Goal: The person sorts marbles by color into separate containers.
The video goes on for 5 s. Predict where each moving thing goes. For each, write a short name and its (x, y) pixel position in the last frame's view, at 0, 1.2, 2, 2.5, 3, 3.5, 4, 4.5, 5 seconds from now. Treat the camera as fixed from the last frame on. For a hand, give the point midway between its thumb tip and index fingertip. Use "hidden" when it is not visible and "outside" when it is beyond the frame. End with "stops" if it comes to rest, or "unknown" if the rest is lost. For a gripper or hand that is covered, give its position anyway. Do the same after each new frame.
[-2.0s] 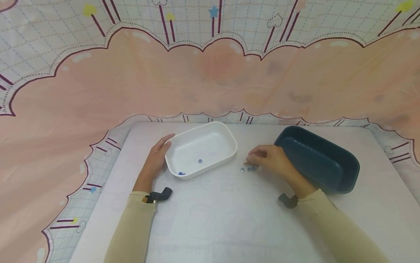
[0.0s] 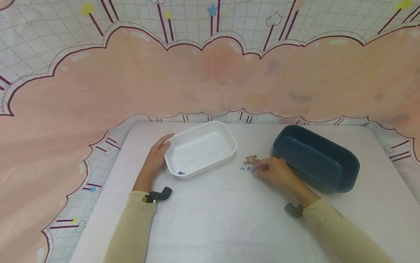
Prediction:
blue glass marble: (253, 170) (253, 171) (252, 170) (250, 167) (246, 164) (241, 158) (235, 150) (226, 143) (219, 138)
right hand: (249, 171) (248, 172) (247, 170) (245, 167) (242, 164) (238, 158) (232, 151) (224, 144) (216, 138)

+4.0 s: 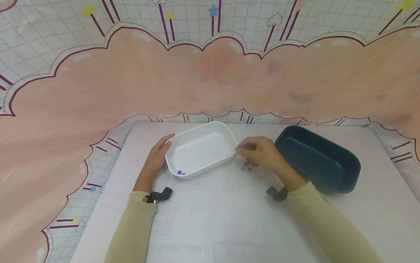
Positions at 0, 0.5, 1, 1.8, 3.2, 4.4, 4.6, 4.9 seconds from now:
blue glass marble: (236, 150) (227, 143) (219, 138) (216, 136) (186, 172) stops
right hand: (233, 151) (224, 144) (217, 138) (213, 137) (218, 138) (236, 148) (239, 150) (241, 155)

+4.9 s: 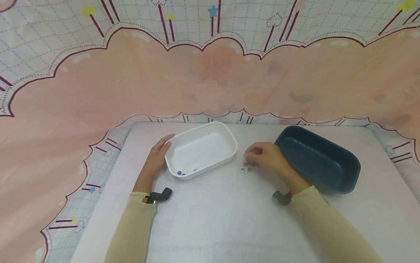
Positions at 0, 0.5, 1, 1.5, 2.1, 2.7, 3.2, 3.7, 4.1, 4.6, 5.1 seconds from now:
blue glass marble: (249, 169) (249, 169) (249, 169) (249, 169) (249, 171) (249, 171) (248, 170) (247, 167) (246, 163) (244, 158) (240, 152)
right hand: (240, 155) (242, 161) (243, 165) (243, 167) (244, 170) (245, 171) (245, 170) (243, 167) (243, 164) (240, 158) (236, 153)

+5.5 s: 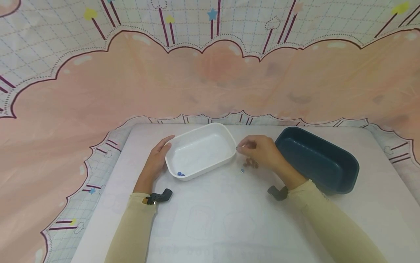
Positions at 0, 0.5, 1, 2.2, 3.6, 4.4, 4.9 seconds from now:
blue glass marble: (237, 148) (233, 145) (229, 141) (224, 139) (229, 154) stops
right hand: (234, 150) (231, 147) (227, 142) (220, 138) (222, 139) (233, 144) (237, 151)

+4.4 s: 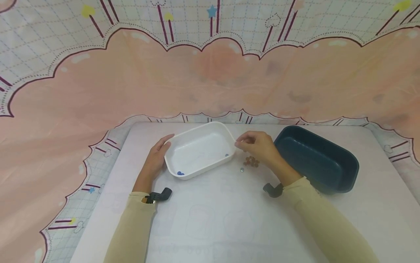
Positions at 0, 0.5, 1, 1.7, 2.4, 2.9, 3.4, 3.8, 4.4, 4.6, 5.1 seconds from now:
right hand: (233, 143) (237, 150) (239, 158) (238, 164) (238, 167) (238, 168) (237, 169) (237, 169) (238, 168) (238, 167) (236, 165)

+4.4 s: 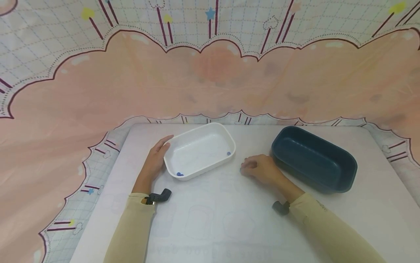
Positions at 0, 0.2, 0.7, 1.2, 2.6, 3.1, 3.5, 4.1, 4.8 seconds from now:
pale blue glass marble: (241, 170) (241, 169) (239, 165) (237, 162) (224, 151) (220, 147) stops
right hand: (237, 169) (237, 168) (235, 165) (233, 162) (220, 150) (216, 146) stops

